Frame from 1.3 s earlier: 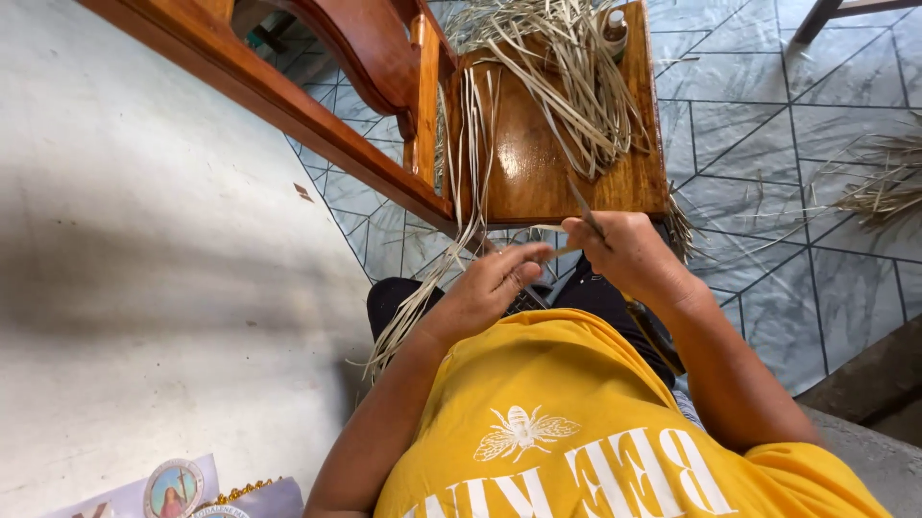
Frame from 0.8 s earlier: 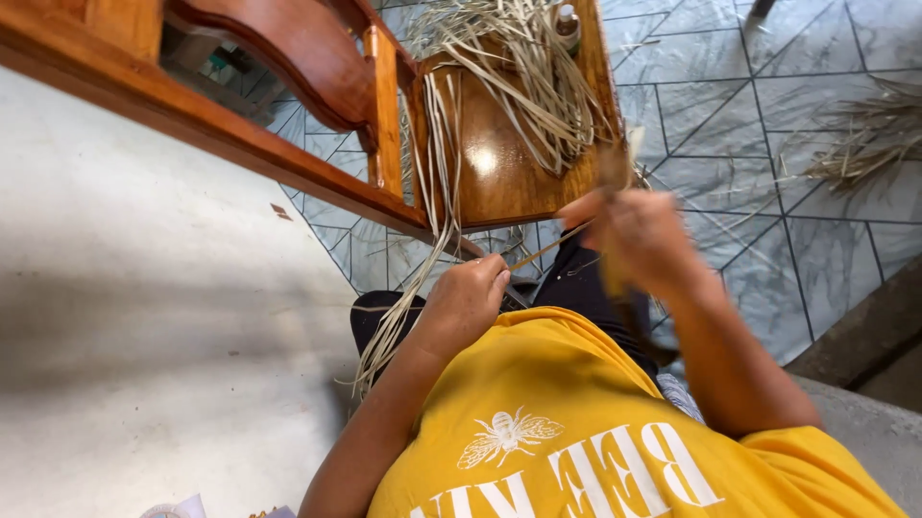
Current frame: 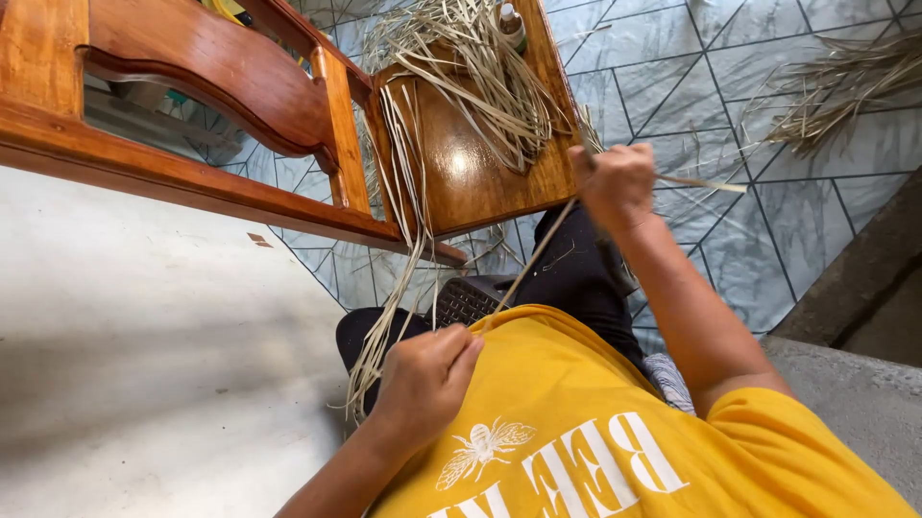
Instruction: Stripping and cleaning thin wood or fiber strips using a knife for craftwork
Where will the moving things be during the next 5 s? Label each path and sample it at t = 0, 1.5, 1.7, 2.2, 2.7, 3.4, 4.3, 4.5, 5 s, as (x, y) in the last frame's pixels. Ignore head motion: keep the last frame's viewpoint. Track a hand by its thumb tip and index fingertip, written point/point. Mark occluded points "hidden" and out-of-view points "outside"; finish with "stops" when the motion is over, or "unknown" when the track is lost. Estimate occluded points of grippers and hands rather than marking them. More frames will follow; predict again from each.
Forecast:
knife with curved black handle: (602, 223) (617, 239) (662, 231) (548, 278) (546, 240) (585, 191) (589, 185) (583, 190) (512, 209)
thin pale fiber strip: (547, 240) (508, 287) (466, 328) (478, 258) (504, 244) (455, 264) (482, 299) (506, 306) (497, 300)
left hand: (477, 346)/(468, 361) (401, 375)/(403, 382) (327, 407)/(324, 416) (475, 287)/(456, 313) (456, 289)/(439, 311) (362, 367)/(379, 324) (423, 341)/(428, 336) (435, 339)/(438, 339) (463, 312)/(460, 308)
right hand: (573, 146)/(591, 185) (583, 172)/(602, 207) (648, 162)/(663, 192) (508, 196)/(496, 245) (506, 186)/(536, 221) (537, 194)/(542, 192) (554, 198)/(554, 176) (553, 200)/(551, 183) (499, 308)/(491, 292)

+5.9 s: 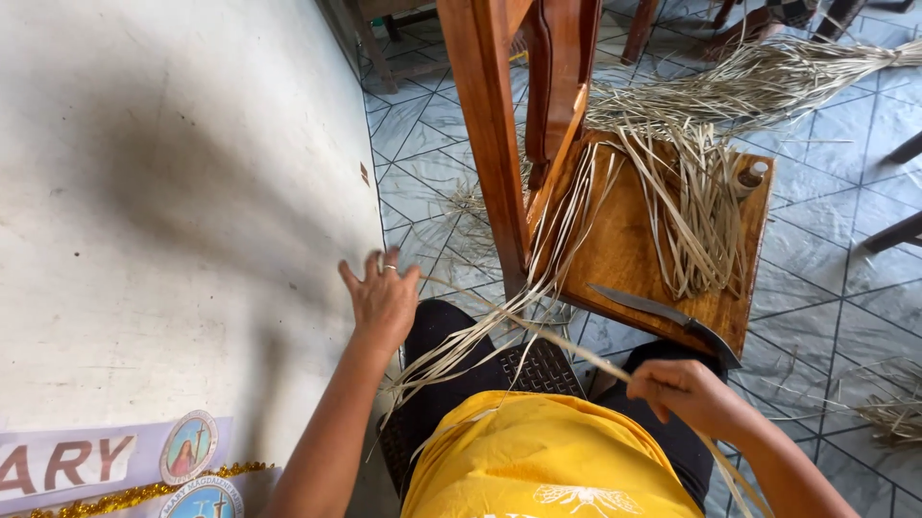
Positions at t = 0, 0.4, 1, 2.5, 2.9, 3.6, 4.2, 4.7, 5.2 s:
knife with curved black handle: (670, 315) (670, 315) (670, 315) (670, 315) (670, 315) (647, 298) (641, 308) (678, 296) (696, 323)
thin pale fiber strip: (583, 354) (606, 341) (479, 326) (610, 162) (675, 201) hidden hidden hidden hidden
thin pale fiber strip: hidden hidden hidden hidden hidden (528, 334) (539, 323) (575, 262) (618, 236)
left hand: (423, 286)/(421, 279) (569, 354)/(595, 390) (405, 238)/(420, 232) (573, 281)/(537, 178) (542, 392)/(548, 344) (519, 392)/(509, 377) (506, 385)/(519, 362) (550, 311)/(565, 288) (580, 265)/(608, 239)
right hand: (640, 387)/(631, 396) (614, 351)/(608, 347) (585, 426)/(580, 413) (693, 263)/(693, 261) (697, 278)/(708, 274) (643, 315)/(647, 301) (638, 312)/(630, 297) (663, 301)/(668, 288) (649, 309)/(628, 312)

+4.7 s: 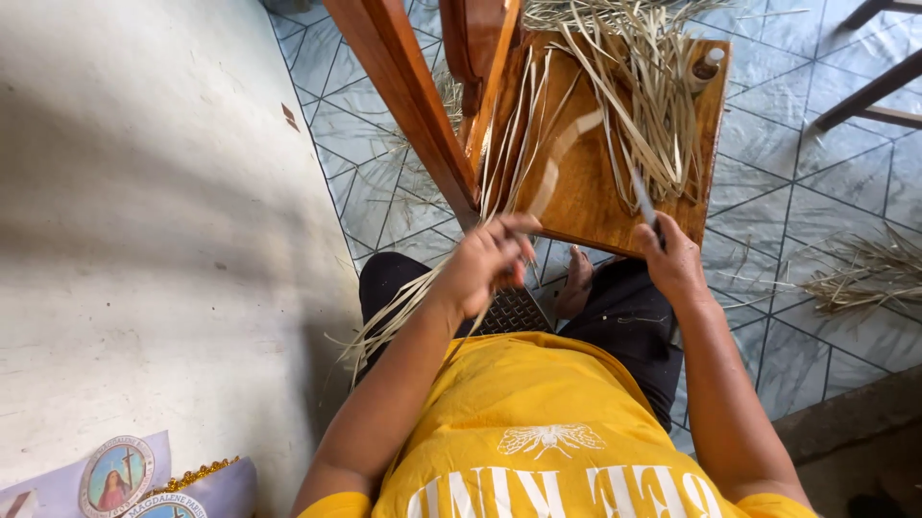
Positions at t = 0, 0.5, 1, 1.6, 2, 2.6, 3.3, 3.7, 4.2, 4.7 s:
knife with curved black handle: (653, 223) (667, 252) (689, 307) (666, 301) (687, 310) (772, 294) (729, 369) (652, 336) (718, 296) (804, 318)
thin pale fiber strip: (545, 194) (586, 161) (559, 264) (543, 272) (552, 290) (584, 306) (566, 323) (562, 307) (563, 298) (608, 286)
left hand: (521, 250)/(536, 223) (546, 198)/(574, 165) (528, 277)/(552, 273) (522, 273)/(528, 263) (546, 304)/(543, 323) (505, 363)/(488, 376) (552, 310)/(561, 314) (523, 324)/(523, 332) (515, 355)/(513, 376) (459, 367)/(454, 375)
right hand: (643, 227)/(650, 212) (628, 238)/(606, 242) (563, 252)/(571, 272) (563, 252)/(573, 279) (553, 256)/(561, 284) (692, 229)/(683, 257) (596, 256)/(567, 300) (530, 286)/(538, 307) (614, 226)/(613, 265) (779, 272)/(745, 292)

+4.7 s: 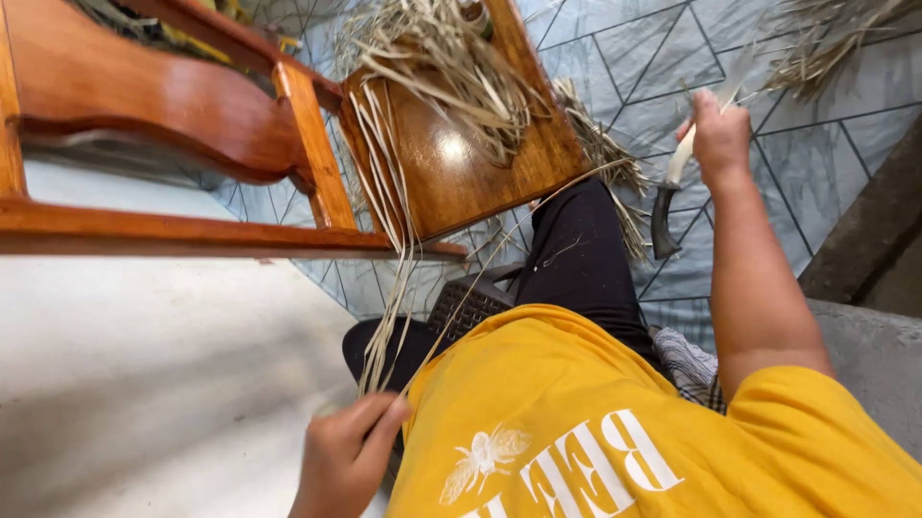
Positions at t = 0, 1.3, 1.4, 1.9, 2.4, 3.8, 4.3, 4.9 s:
knife with curved black handle: (686, 151) (583, 234) (538, 287) (543, 233) (655, 158) (540, 239) (515, 236) (631, 182)
thin pale fiber strip: (497, 252) (476, 320) (479, 319) (474, 337) (425, 390) (469, 236) (500, 257) (507, 287)
left hand: (404, 409)/(411, 416) (457, 326)/(464, 309) (462, 324)/(469, 305) (437, 372)/(446, 353) (344, 423)/(352, 416) (459, 248)/(457, 262) (494, 267)/(495, 276) (430, 374)/(425, 381)
right hand: (700, 91)/(686, 131) (540, 170)/(537, 213) (477, 241)/(495, 281) (502, 204)/(531, 229) (635, 111)/(644, 146) (501, 211)/(508, 230) (478, 203)/(499, 226) (613, 123)/(621, 154)

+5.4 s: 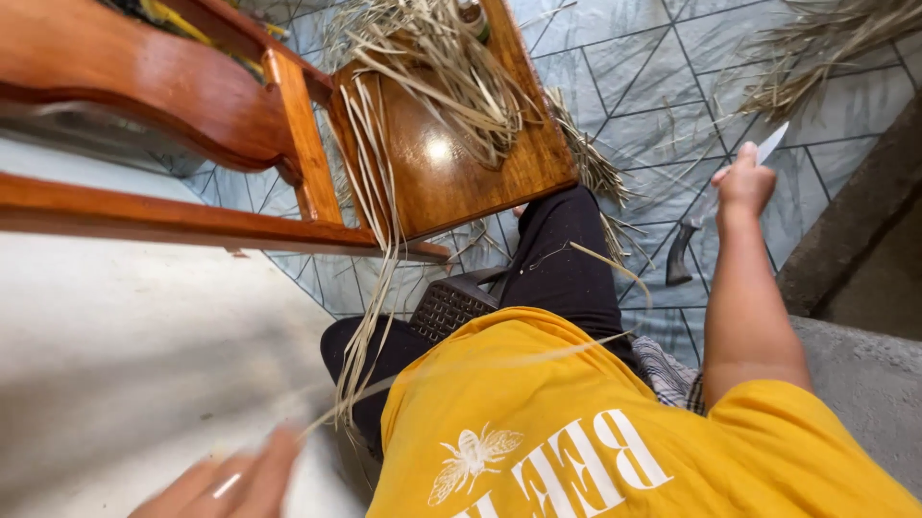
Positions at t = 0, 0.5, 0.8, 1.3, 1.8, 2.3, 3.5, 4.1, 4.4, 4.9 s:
knife with curved black handle: (713, 194) (534, 289) (520, 284) (613, 191) (535, 289) (500, 259) (493, 282) (566, 169) (652, 163) (478, 271)
thin pale fiber strip: (447, 368) (482, 291) (481, 296) (451, 308) (496, 288) (494, 296) (483, 282) (472, 253) (430, 275) (448, 261)
left hand: (333, 413)/(343, 400) (449, 289)/(465, 274) (452, 317)/(463, 300) (402, 338)/(412, 322) (473, 304)/(466, 301) (489, 316)/(489, 314) (490, 300)/(486, 300) (413, 330)/(414, 343) (392, 330)/(390, 340) (447, 271)/(451, 279)
right hand: (749, 139)/(718, 169) (463, 225)/(475, 283) (454, 239)/(490, 265) (598, 132)/(591, 171) (477, 235)/(508, 278) (468, 248)/(486, 274) (452, 279)/(481, 289) (529, 135)/(551, 155) (611, 106)/(635, 136) (426, 233)/(460, 258)

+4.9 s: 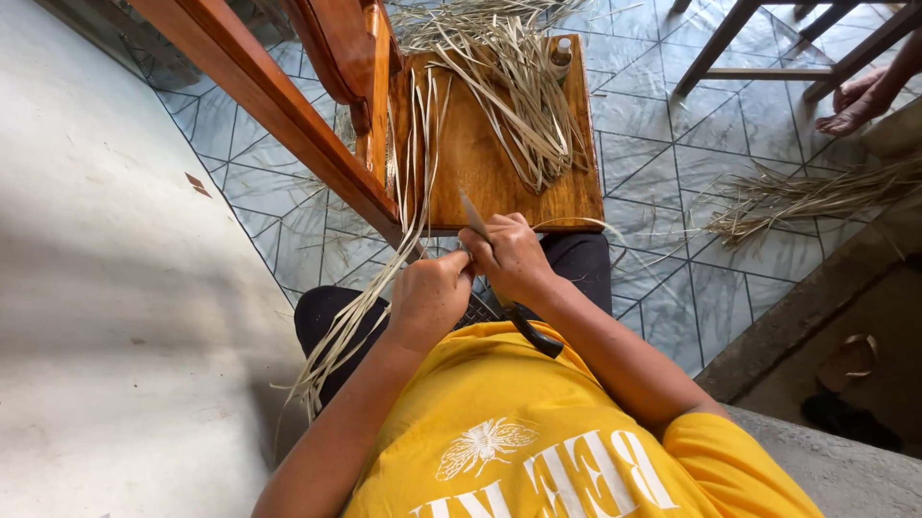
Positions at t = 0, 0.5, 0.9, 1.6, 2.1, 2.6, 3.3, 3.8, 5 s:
knife with curved black handle: (497, 281) (617, 244) (533, 282) (504, 271) (605, 230) (659, 273) (536, 261) (627, 241) (557, 218)
thin pale fiber strip: (473, 262) (409, 287) (476, 269) (480, 264) (446, 329) (443, 340) (509, 248) (458, 329) (459, 345)
left hand: (469, 271)/(467, 280) (414, 293)/(407, 305) (473, 258)/(480, 261) (480, 276)/(473, 286) (428, 358)/(415, 381) (350, 412)/(331, 425) (521, 249)/(519, 262) (482, 332)/(474, 341) (404, 374)/(417, 374)
right hand: (464, 228)/(482, 264) (610, 184)/(613, 217) (490, 213)/(494, 259) (475, 222)/(496, 250) (601, 181)/(602, 219) (680, 226)/(677, 255) (535, 206)/(527, 245) (645, 188)/(630, 226) (501, 218)/(523, 215)

